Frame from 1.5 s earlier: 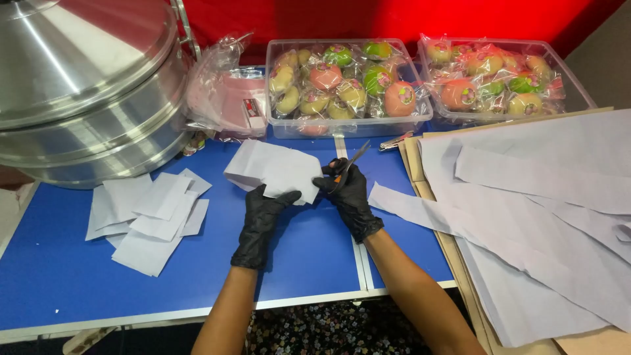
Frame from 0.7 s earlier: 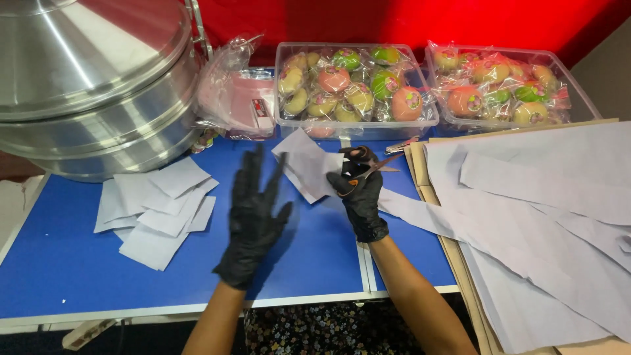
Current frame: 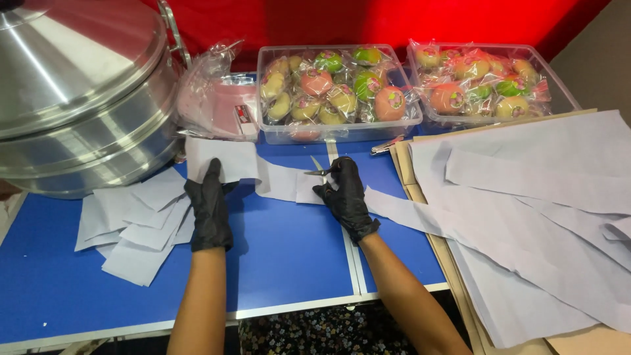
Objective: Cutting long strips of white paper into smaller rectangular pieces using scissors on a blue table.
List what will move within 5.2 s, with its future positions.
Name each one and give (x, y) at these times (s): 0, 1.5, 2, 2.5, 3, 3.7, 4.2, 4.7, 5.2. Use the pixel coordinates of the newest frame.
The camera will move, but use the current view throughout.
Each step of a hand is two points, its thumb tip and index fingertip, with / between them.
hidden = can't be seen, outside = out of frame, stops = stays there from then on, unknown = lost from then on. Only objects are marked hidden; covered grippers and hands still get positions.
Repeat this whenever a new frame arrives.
orange-handled scissors: (323, 173) (328, 174) (327, 174) (329, 176) (345, 173) (344, 175) (342, 174) (334, 174) (359, 165)
long white paper strip: (264, 175) (223, 257) (222, 279) (224, 284) (227, 281) (227, 279) (233, 269) (226, 253) (238, 167)
left hand: (214, 161)/(202, 170) (311, 189)/(310, 180) (315, 202)/(312, 177) (309, 191)/(306, 169) (318, 198)/(316, 173) (322, 189)/(319, 167) (307, 185)/(304, 167) (302, 165)/(300, 157) (327, 167)/(322, 181)
right hand: (315, 186)/(333, 169) (319, 184)/(331, 166) (330, 172)/(332, 166) (322, 177)/(329, 170) (325, 181)/(340, 160) (325, 182)/(340, 163) (325, 184)/(342, 162) (318, 187)/(335, 167) (333, 165)/(351, 151)

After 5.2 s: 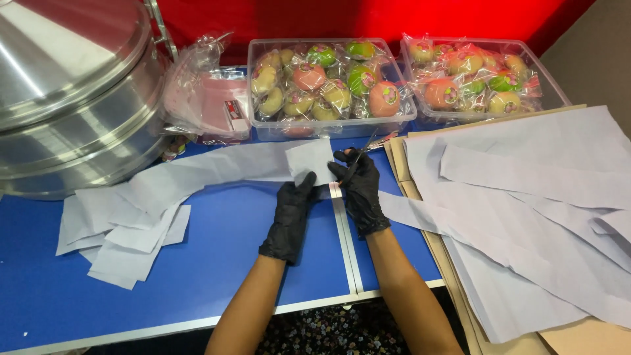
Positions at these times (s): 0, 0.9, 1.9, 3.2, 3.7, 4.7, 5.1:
orange-handled scissors: (354, 163) (298, 195) (305, 187) (304, 186) (308, 183) (322, 177) (330, 171)
long white paper strip: (229, 166) (188, 185) (197, 182) (205, 182) (211, 179) (227, 170) (230, 168)
left hand: (321, 165)/(315, 179) (259, 156)/(259, 164) (270, 152)/(277, 165) (293, 160)/(289, 170) (300, 170)/(297, 178) (316, 168)/(305, 177) (321, 175)/(303, 182)
right hand: (327, 162)/(345, 148) (303, 212)/(285, 219) (306, 182)/(284, 214) (304, 196)/(290, 211) (302, 195)/(289, 211) (341, 188)/(305, 192) (338, 181)/(320, 188)

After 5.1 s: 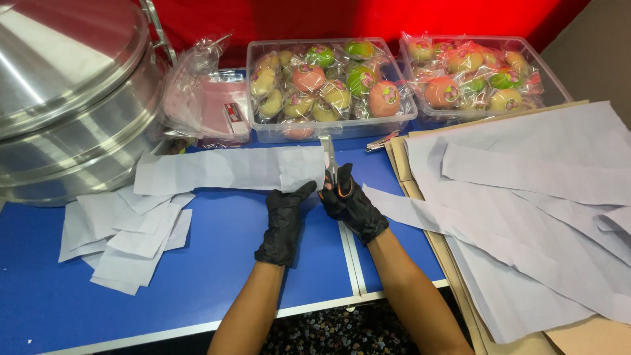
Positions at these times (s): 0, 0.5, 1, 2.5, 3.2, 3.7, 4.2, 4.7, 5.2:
orange-handled scissors: (332, 171) (361, 162) (363, 159) (332, 179) (315, 186) (312, 190) (311, 191) (310, 194) (310, 196)
long white paper strip: (232, 170) (249, 163) (268, 174) (266, 180) (263, 176) (267, 182) (275, 181) (280, 179) (279, 178)
small white paper rectangle: (301, 169) (315, 181) (230, 186) (167, 212) stops
left hand: (323, 175)/(304, 182) (310, 188)/(300, 187) (236, 210)/(216, 207) (304, 229)/(287, 220) (282, 225)/(274, 231) (294, 228)/(268, 220) (294, 222)/(266, 217) (295, 220)/(266, 214) (297, 233)/(298, 224)
right hand: (340, 181)/(323, 188) (327, 167)/(336, 159) (330, 172)/(345, 162) (309, 197)/(318, 173) (308, 203)/(314, 184) (308, 212)/(312, 187) (311, 206)/(315, 190) (311, 207)/(314, 189) (314, 213)/(316, 193)

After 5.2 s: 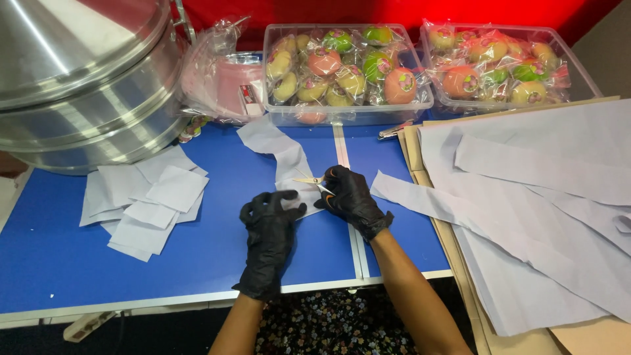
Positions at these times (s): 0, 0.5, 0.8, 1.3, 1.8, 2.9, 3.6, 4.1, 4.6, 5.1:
orange-handled scissors: (317, 181) (317, 188) (313, 184) (315, 196) (308, 206) (311, 171) (298, 179) (299, 180) (302, 178) (306, 176)
long white paper strip: (287, 162) (288, 160) (285, 151) (284, 152) (283, 156) (246, 132) (254, 139) (253, 139) (255, 140) (262, 142)
left hand: (302, 217)/(303, 208) (284, 222)/(294, 216) (287, 198)/(291, 188) (283, 193)/(289, 181) (285, 196)/(292, 186) (255, 134)/(264, 139) (262, 146)/(272, 151) (269, 146)/(279, 150) (277, 149)/(286, 153) (287, 150)/(295, 155)
right hand: (320, 198)/(323, 178) (320, 196)/(323, 176) (305, 185)/(313, 168) (314, 197)/(318, 171) (318, 202)/(326, 181) (302, 188)/(296, 169) (306, 191)/(292, 213) (311, 190)/(296, 214) (314, 193)/(296, 205) (311, 194)/(292, 199)

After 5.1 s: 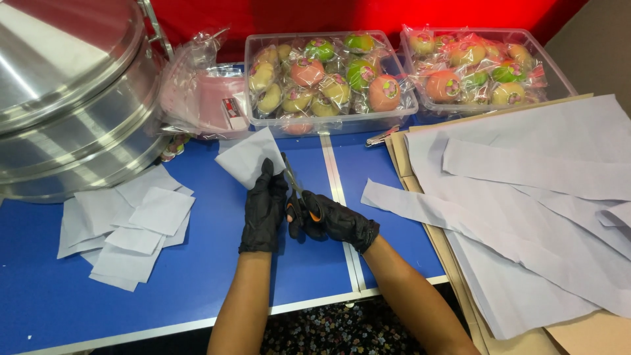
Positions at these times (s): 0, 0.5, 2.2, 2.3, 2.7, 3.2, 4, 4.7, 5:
orange-handled scissors: (297, 189) (297, 186) (314, 176) (315, 176) (316, 175) (343, 156) (371, 162) (291, 240) (296, 236)
long white paper strip: (249, 157) (254, 158) (262, 163) (262, 164) (256, 166) (249, 167) (298, 137) (253, 176) (268, 172)
small white paper rectangle: hidden hidden hidden hidden hidden (290, 168) (157, 180) (149, 204) (149, 204)
left hand: (275, 164)/(284, 167) (284, 167)/(292, 170) (303, 173)/(294, 154) (307, 166)/(299, 158) (310, 167)/(301, 162) (316, 168)/(302, 166) (178, 203)/(143, 189) (271, 237)/(281, 210) (283, 230)/(291, 219)
right hand: (303, 208)/(284, 212) (310, 206)/(289, 216) (322, 180)/(303, 188) (312, 190)/(295, 190) (313, 188)/(299, 193) (350, 158)/(333, 175) (345, 157)/(364, 152) (285, 241)/(286, 239) (286, 244)/(291, 231)

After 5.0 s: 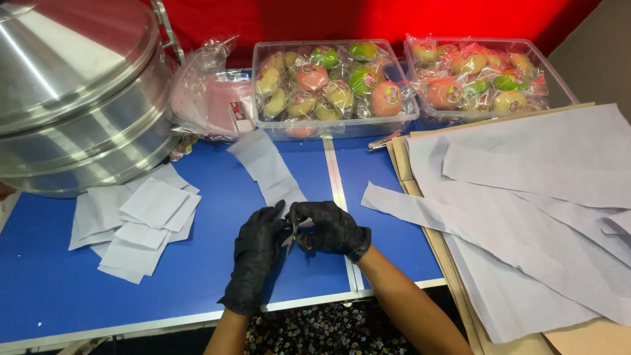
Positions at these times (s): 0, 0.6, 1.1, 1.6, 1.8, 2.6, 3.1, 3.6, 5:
orange-handled scissors: (294, 235) (306, 205) (306, 192) (305, 188) (307, 185) stops
long white paper strip: (269, 173) (270, 178) (270, 180) (280, 178) (285, 178) (283, 175) stops
left hand: (284, 230)/(291, 220) (270, 222)/(268, 224) (272, 217)/(261, 215) (275, 214)/(265, 212) (278, 209)/(267, 210) (287, 213)/(273, 209) (285, 215)/(269, 205) (286, 210)/(268, 208) (280, 209)/(267, 212)
right hand: (284, 242)/(290, 230) (313, 215)/(309, 198) (297, 206)/(306, 196) (303, 201)/(308, 192) (302, 199)/(309, 192) (306, 202)/(314, 185) (302, 200)/(314, 179) (305, 198)/(318, 174) (307, 199)/(316, 179)

